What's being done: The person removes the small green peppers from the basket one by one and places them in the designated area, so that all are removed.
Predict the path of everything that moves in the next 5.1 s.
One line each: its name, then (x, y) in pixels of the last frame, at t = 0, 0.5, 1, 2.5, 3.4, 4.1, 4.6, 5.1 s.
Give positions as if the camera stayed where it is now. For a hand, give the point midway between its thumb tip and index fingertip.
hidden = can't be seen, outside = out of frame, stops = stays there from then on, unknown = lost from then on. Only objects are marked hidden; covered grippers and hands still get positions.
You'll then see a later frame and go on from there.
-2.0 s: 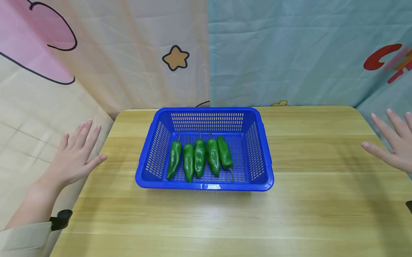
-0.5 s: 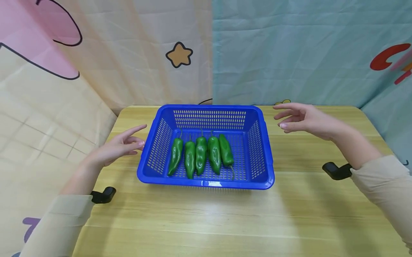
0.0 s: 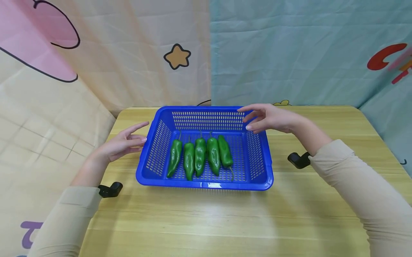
small green pepper: (225, 152) (225, 152) (225, 152) (221, 155) (219, 154) (218, 149) (219, 142) (226, 136)
right hand: (243, 119) (223, 124) (215, 131) (215, 145) (212, 146) (211, 139) (213, 131) (220, 123)

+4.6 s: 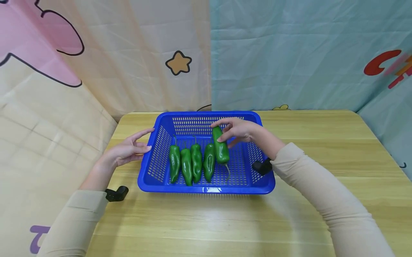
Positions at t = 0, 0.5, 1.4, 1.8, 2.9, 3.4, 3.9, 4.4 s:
small green pepper: (220, 146) (227, 140) (249, 132) (265, 130) (278, 138) (277, 140) (273, 140) (273, 139)
right hand: (214, 134) (221, 127) (245, 116) (262, 115) (275, 125) (274, 130) stops

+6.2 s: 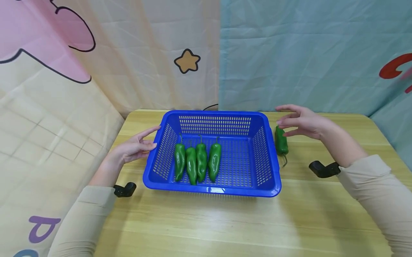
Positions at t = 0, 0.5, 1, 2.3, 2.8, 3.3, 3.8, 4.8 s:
small green pepper: (215, 161) (215, 161) (215, 161) (214, 162) (215, 161) (212, 154) (215, 140) (251, 124)
right hand: (275, 115) (246, 118) (222, 128) (211, 155) (211, 154) (211, 146) (216, 131) (254, 115)

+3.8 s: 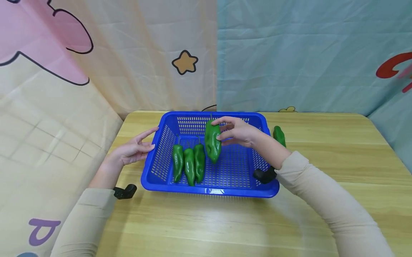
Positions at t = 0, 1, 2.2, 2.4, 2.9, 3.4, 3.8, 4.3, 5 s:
small green pepper: (213, 141) (247, 125) (293, 138) (296, 140) (294, 142) (293, 142) stops
right hand: (214, 132) (251, 115) (298, 129) (301, 131) (299, 135) (296, 135) (294, 135) (295, 134) (296, 130)

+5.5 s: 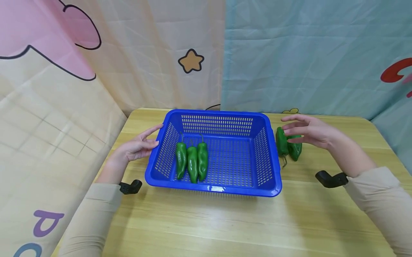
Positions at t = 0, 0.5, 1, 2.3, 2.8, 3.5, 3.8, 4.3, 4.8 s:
right hand: (284, 126) (265, 121) (240, 124) (203, 147) (200, 151) (197, 153) (196, 154) (200, 155) (200, 156)

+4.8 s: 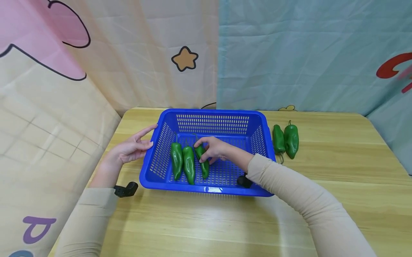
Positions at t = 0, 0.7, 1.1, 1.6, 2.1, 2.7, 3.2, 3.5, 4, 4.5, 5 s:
small green pepper: (203, 161) (204, 159) (203, 159) (202, 154) (203, 148) (207, 143) (214, 139) (220, 138) (230, 135) (243, 133) (253, 131)
right hand: (196, 156) (197, 154) (197, 153) (197, 148) (200, 140) (205, 135) (213, 131) (218, 130) (230, 127) (243, 125) (254, 123)

